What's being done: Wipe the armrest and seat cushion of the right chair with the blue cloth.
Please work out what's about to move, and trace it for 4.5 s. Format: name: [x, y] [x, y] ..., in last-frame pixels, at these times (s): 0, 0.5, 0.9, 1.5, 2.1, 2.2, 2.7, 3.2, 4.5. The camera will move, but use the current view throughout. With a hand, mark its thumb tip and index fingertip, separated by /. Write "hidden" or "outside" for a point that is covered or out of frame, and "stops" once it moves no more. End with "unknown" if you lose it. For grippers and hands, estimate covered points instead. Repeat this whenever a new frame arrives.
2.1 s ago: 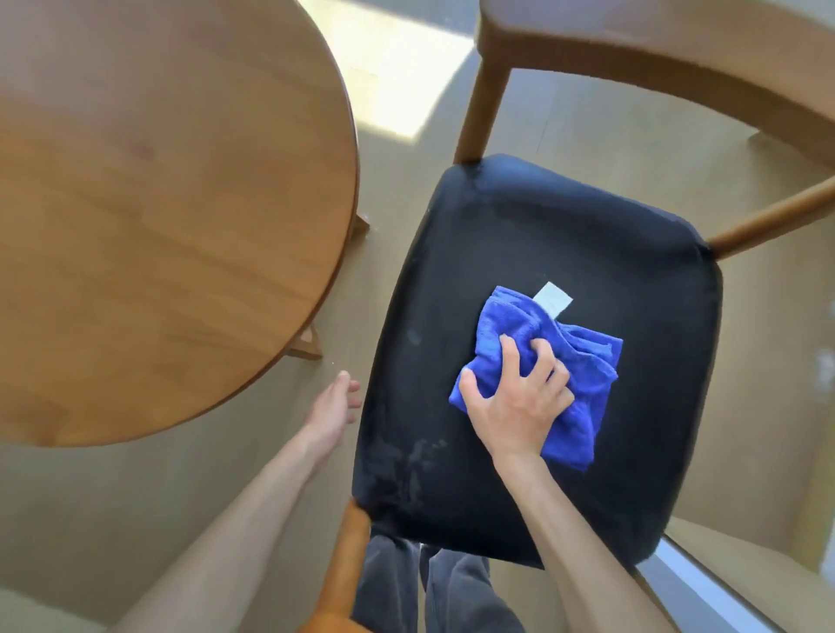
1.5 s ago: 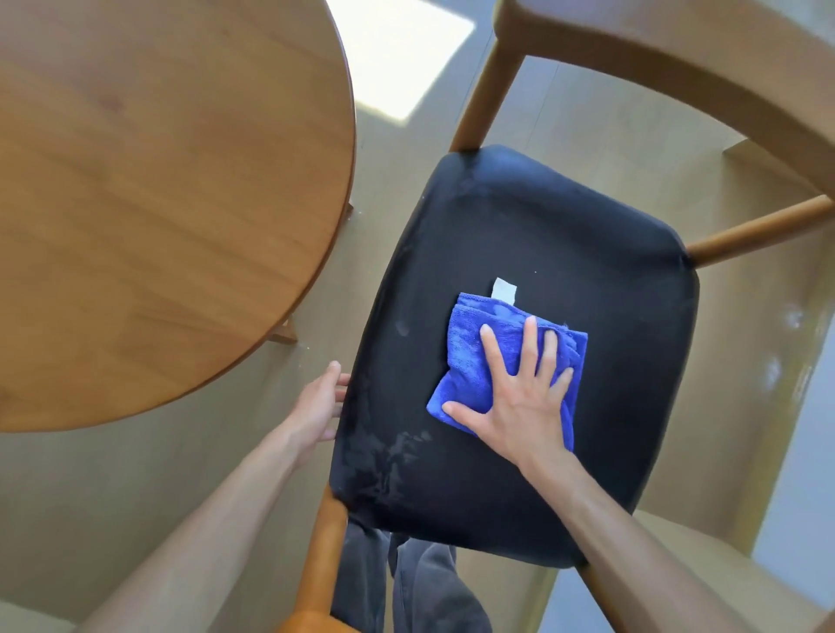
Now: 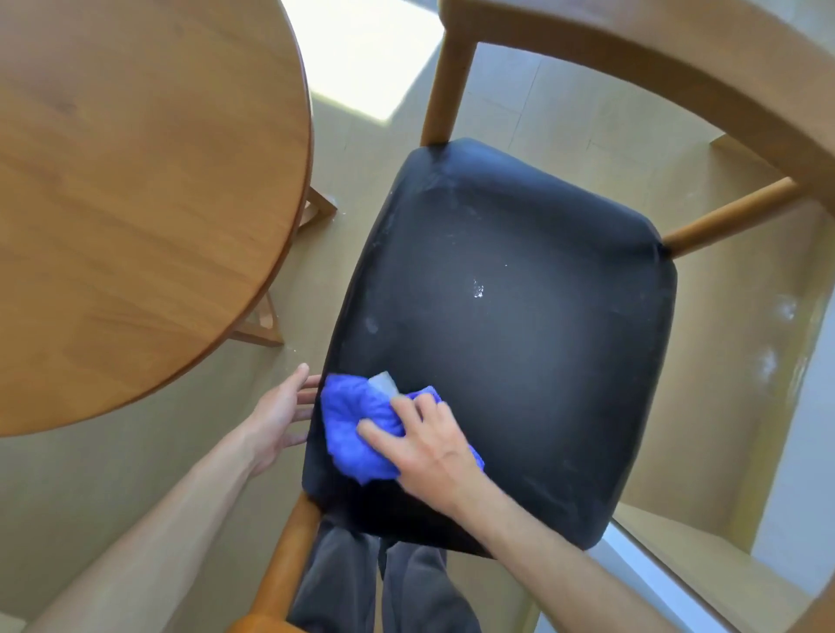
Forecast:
blue cloth: [385, 426] [458, 310] [638, 279] [367, 334] [378, 434] [417, 443] [633, 480] [567, 511] [425, 485]
left hand: [306, 366]/[333, 380] [309, 364]/[329, 381] [312, 356]/[331, 374] [284, 356]/[325, 373] [295, 365]/[323, 382] [307, 363]/[331, 374] [333, 369]/[334, 368] [322, 366]/[335, 371] [311, 384]/[324, 393]
right hand: [405, 438]/[375, 425] [453, 335]/[462, 302] [621, 256]/[665, 249] [353, 368]/[360, 336] [397, 459]/[372, 438] [442, 471]/[417, 446] [631, 490]/[651, 466] [544, 525]/[574, 509] [447, 510]/[417, 483]

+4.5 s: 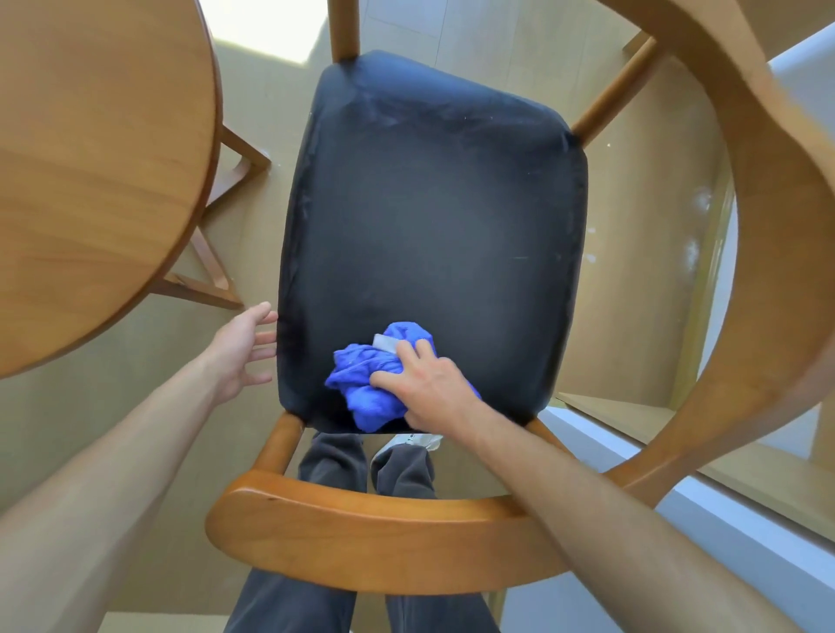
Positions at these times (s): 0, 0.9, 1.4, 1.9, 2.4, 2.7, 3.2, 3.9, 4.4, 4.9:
blue cloth: [389, 377] [535, 299] [561, 169] [308, 97] [486, 102] [547, 124] [375, 68] [287, 185] [286, 363] [339, 370]
left hand: [267, 305]/[283, 316] [314, 232]/[289, 206] [319, 216]/[309, 202] [319, 214]/[307, 200] [318, 220]/[307, 203] [314, 223]/[307, 201] [300, 230]/[302, 199] [213, 288]/[230, 281] [196, 299]/[205, 297] [216, 303]/[214, 300]
right hand: [411, 393]/[382, 378] [537, 292]/[559, 283] [567, 157]/[588, 158] [311, 116]/[312, 79] [486, 107]/[496, 80] [547, 122]/[573, 112] [374, 93]/[388, 59] [293, 194]/[278, 173] [306, 414]/[285, 389] [366, 377]/[339, 366]

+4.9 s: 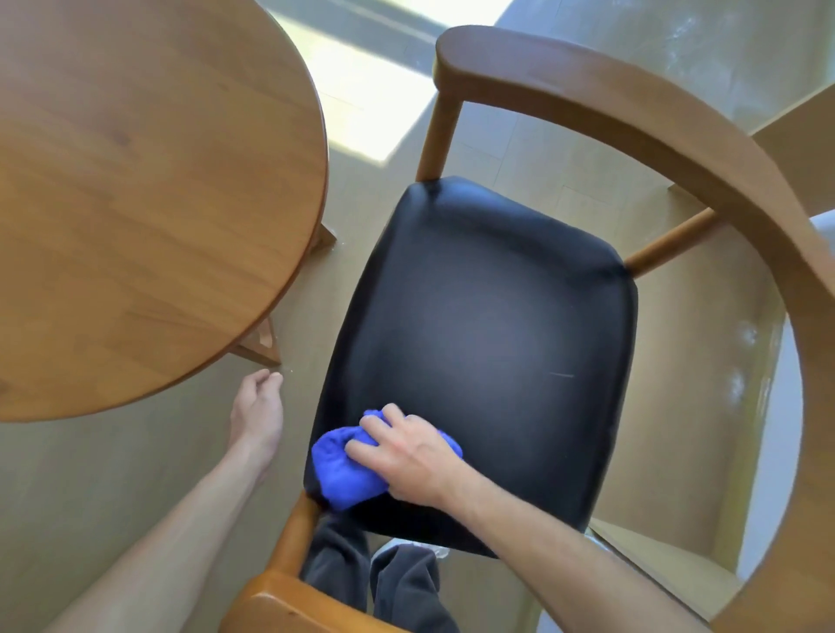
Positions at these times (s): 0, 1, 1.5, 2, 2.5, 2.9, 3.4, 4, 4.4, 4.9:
blue cloth: [372, 461] [419, 376] [370, 491] [577, 429] [534, 281] [387, 396] [477, 550] [569, 530] [415, 557] [328, 456]
left hand: [273, 373]/[270, 368] [299, 368]/[304, 368] [301, 375]/[304, 373] [328, 363]/[329, 360] [307, 376]/[309, 374] [304, 376]/[308, 375] [326, 379]/[329, 376] [331, 388]/[331, 386] [314, 390]/[326, 390] [268, 384]/[283, 386]
right hand: [398, 473]/[373, 457] [416, 415]/[426, 374] [399, 517]/[370, 489] [585, 457]/[580, 416] [533, 296]/[550, 268] [403, 450]/[392, 404] [509, 562]/[467, 556] [585, 533]/[552, 518] [438, 599]/[416, 597] [346, 457]/[320, 434]

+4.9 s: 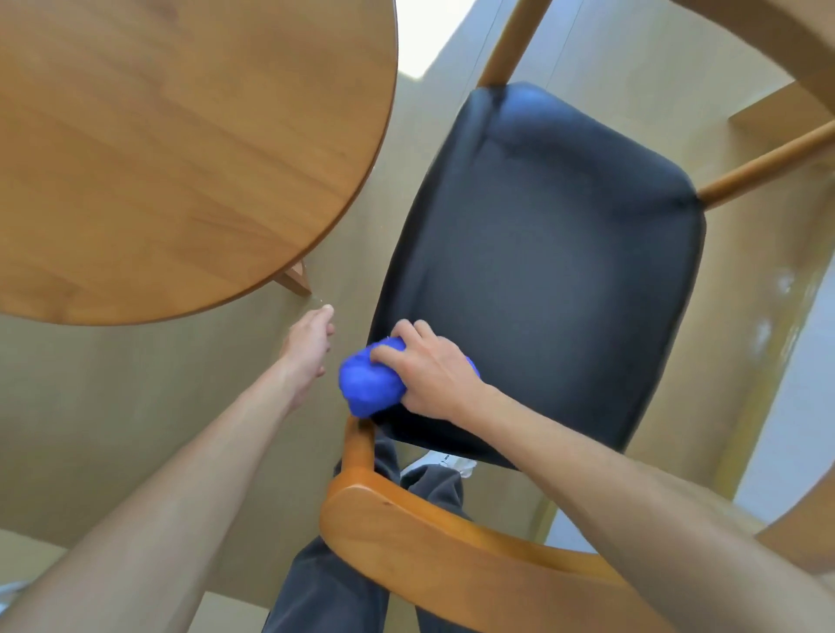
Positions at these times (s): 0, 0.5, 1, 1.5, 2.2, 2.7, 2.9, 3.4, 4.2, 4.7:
blue cloth: [389, 376] [432, 416] [686, 332] [710, 250] [653, 407] [580, 425] [549, 415] [430, 491] [350, 576] outside
left hand: [328, 304]/[339, 307] [361, 300]/[367, 303] [469, 279]/[466, 267] [504, 293]/[501, 277] [509, 275]/[505, 266] [483, 313]/[475, 291] [485, 325]/[474, 302] [336, 402]/[353, 396] [335, 544]/[352, 477] [424, 599]/[481, 615]
right hand: [407, 378]/[380, 355] [447, 419]/[417, 398] [695, 335]/[690, 320] [716, 273]/[715, 237] [634, 432]/[653, 418] [567, 418]/[599, 435] [550, 409]/[551, 405] [413, 520]/[457, 422] outside/[418, 591] outside

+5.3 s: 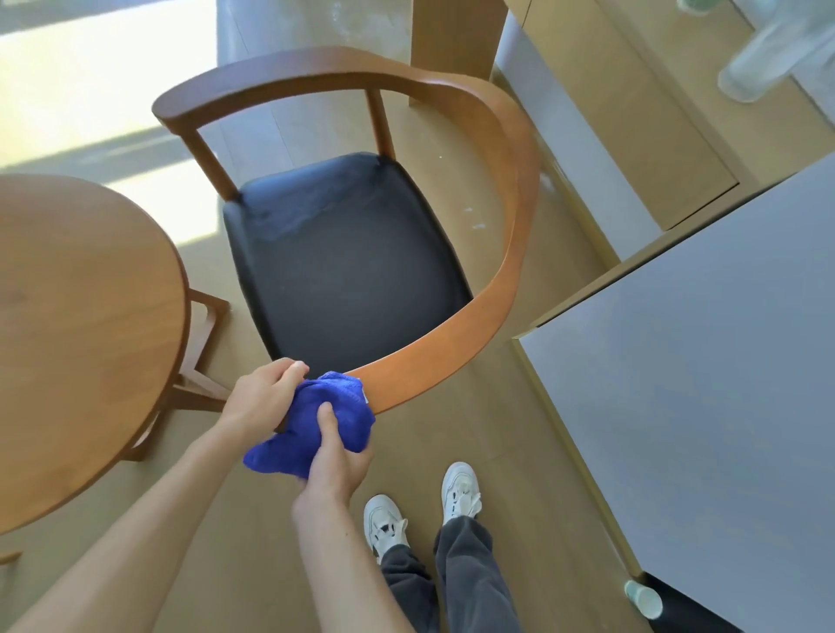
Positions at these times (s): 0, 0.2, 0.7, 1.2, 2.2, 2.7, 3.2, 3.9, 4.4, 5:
blue cloth: [317, 423] [372, 411] [479, 340] [526, 240] [533, 235] [532, 153] [495, 91] [445, 71] [400, 62] [312, 49]
left hand: [296, 360]/[311, 377] [331, 363]/[340, 381] [430, 331]/[442, 324] [494, 286]/[495, 270] [497, 287]/[501, 265] [496, 282]/[498, 247] [507, 252]/[515, 253] [356, 74]/[346, 91] [269, 83]/[277, 96] [254, 89]/[260, 103]
right hand: [313, 406]/[342, 407] [375, 392]/[404, 393] [477, 326]/[491, 325] [522, 223]/[540, 217] [529, 223]/[541, 215] [528, 132]/[531, 131] [481, 73]/[480, 78] [429, 60]/[427, 59] [383, 54]/[382, 51] [290, 46]/[287, 43]

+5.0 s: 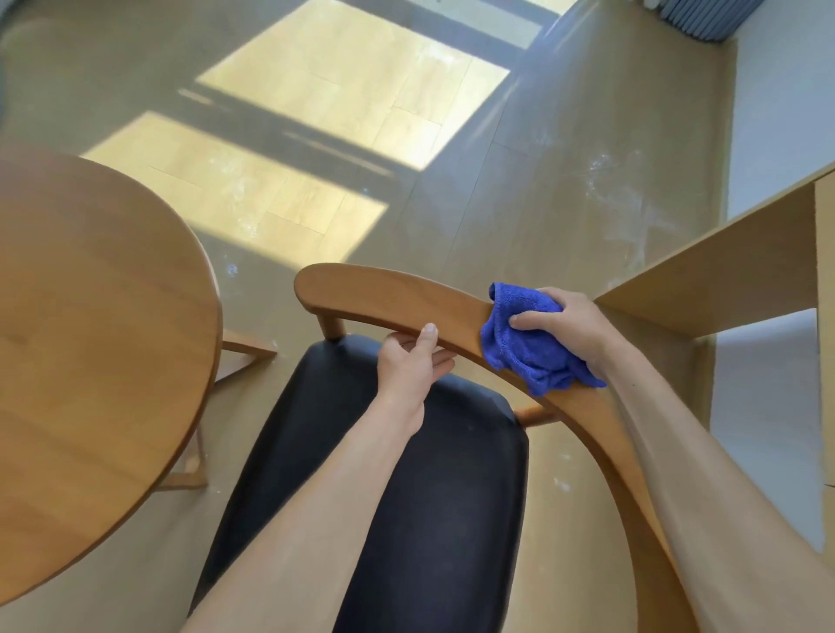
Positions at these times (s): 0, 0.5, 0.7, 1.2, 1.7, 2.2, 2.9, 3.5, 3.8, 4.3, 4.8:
blue cloth: [534, 341] [329, 277] [298, 292] [432, 289] [665, 488] outside [511, 448] [348, 402] [283, 463] [391, 498] [470, 467]
right hand: [512, 319]/[512, 305] [301, 265]/[308, 254] [273, 283]/[271, 262] [436, 287]/[419, 262] [662, 487]/[648, 447] outside/[733, 623] [504, 459]/[518, 431] [321, 418]/[337, 387] [262, 511]/[254, 475] [389, 535]/[376, 509] [457, 480]/[476, 454]

